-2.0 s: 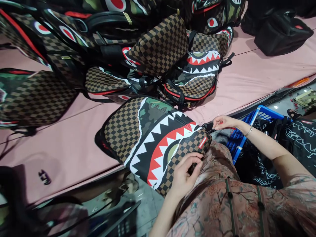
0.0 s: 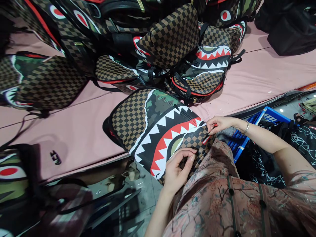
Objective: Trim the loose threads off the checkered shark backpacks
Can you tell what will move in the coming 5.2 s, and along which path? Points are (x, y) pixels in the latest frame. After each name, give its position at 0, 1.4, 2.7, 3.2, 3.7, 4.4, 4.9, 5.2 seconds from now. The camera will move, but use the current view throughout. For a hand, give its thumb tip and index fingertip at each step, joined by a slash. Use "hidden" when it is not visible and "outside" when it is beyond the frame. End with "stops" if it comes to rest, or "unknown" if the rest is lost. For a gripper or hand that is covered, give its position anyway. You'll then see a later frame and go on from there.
checkered shark backpack: (159, 134) (167, 143) (172, 144) (156, 152) (155, 150) (151, 146) (151, 145) (154, 143)
red thread snips: (211, 128) (170, 95) hidden (205, 122) (173, 164) (164, 161) (151, 167) (152, 166)
left hand: (193, 157)/(194, 158) (152, 95)/(154, 96) (133, 169)/(125, 166) (118, 182)/(128, 167) unknown
right hand: (211, 135)/(211, 133) (166, 95)/(168, 97) (204, 126)/(204, 129) (196, 130)/(194, 118) (153, 192)/(149, 195) (161, 169)/(160, 163) (154, 168)/(154, 165) (155, 168)/(157, 164)

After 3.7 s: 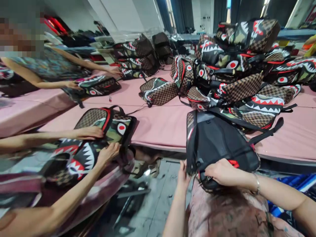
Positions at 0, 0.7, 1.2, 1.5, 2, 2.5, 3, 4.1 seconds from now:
checkered shark backpack: (220, 148) (218, 144) (220, 143) (221, 143) (221, 143) (221, 142) (221, 142) (219, 144)
red thread snips: (230, 165) (228, 157) (216, 158) (216, 158) (216, 158) (214, 158) (214, 158) (193, 142)
right hand: (212, 177)/(206, 179) (227, 161)/(223, 158) (219, 159)/(217, 158) (219, 160)/(218, 158) (220, 158)/(219, 158) (217, 158)/(216, 158) (216, 158)/(215, 160) (185, 145)/(185, 145)

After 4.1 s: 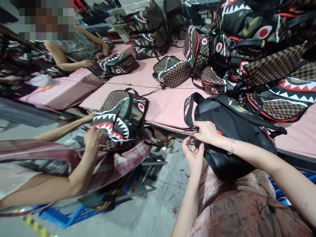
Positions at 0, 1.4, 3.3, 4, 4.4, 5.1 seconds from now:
red thread snips: (203, 130) (207, 142) (223, 138) (240, 140) (239, 140) (252, 133)
left hand: (204, 144)/(191, 137) (202, 150)/(203, 147) (175, 158)/(174, 162) (226, 143)/(227, 143) (228, 141)/(229, 145) (227, 141)/(232, 148)
right hand: (195, 131)/(195, 132) (208, 143)/(207, 143) (217, 140)/(220, 142) (240, 142)/(237, 139) (240, 142)/(236, 139) (248, 134)/(244, 130)

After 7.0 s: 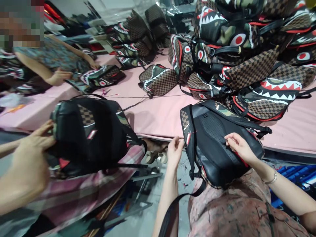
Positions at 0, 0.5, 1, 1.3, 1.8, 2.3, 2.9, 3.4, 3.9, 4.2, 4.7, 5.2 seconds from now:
checkered shark backpack: (221, 142) (218, 144) (217, 143) (216, 143) (214, 142) (213, 142) (212, 142) (212, 141) (212, 141) (211, 142) (213, 141) (211, 143)
red thread snips: (231, 145) (211, 137) (207, 135) (208, 135) (200, 134) (197, 128) (192, 126) (191, 126) (187, 127) (190, 124) (186, 129) (191, 122)
left hand: (184, 142)/(183, 140) (198, 142)/(194, 136) (197, 141)/(194, 136) (196, 142)/(194, 137) (194, 143)/(192, 137) (186, 149)/(185, 138) (185, 148)/(184, 137) (184, 148)/(184, 136) (184, 147)/(184, 135) (183, 146)/(183, 134) (185, 147)/(185, 135) (179, 145)/(180, 135)
right hand: (228, 140)/(225, 139) (208, 138)/(208, 139) (203, 137)/(204, 137) (203, 137)/(205, 137) (197, 134)/(199, 134) (195, 132)/(196, 131) (192, 131)/(192, 129) (190, 132)/(190, 130) (186, 133)/(186, 131) (190, 129)/(190, 127) (185, 136)/(184, 134) (188, 127)/(187, 124)

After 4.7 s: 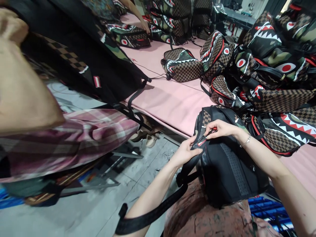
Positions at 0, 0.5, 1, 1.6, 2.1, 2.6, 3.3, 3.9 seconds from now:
checkered shark backpack: (231, 156) (229, 158) (229, 157) (229, 157) (231, 160) (233, 162) (234, 161) (236, 158)
red thread snips: (210, 132) (216, 127) (211, 126) (208, 132) (222, 136) (228, 143) (231, 148) (247, 164)
left hand: (204, 151)/(205, 138) (200, 147)/(200, 136) (199, 147)/(199, 137) (203, 147)/(203, 139) (214, 147)/(211, 132) (224, 146)/(218, 135) (228, 147)/(222, 137) (171, 151)/(168, 151)
right hand: (208, 140)/(205, 137) (212, 132)/(210, 127) (209, 129)/(206, 126) (208, 135)/(204, 133) (220, 138)/(217, 134) (228, 144)/(224, 139) (230, 146)/(225, 141) (245, 165)/(243, 160)

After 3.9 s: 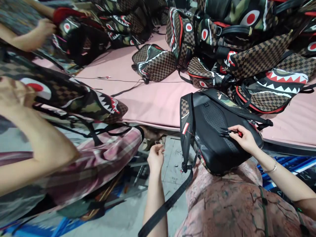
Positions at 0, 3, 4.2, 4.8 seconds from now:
checkered shark backpack: (221, 130) (220, 136) (208, 151) (216, 135)
red thread snips: (232, 132) (254, 139) hidden (245, 139)
left hand: (164, 145)/(162, 146) (222, 150)/(218, 138) (225, 145)/(230, 150) (228, 139)/(228, 141)
right hand: (230, 133)/(229, 130) (241, 146)/(241, 139) unknown

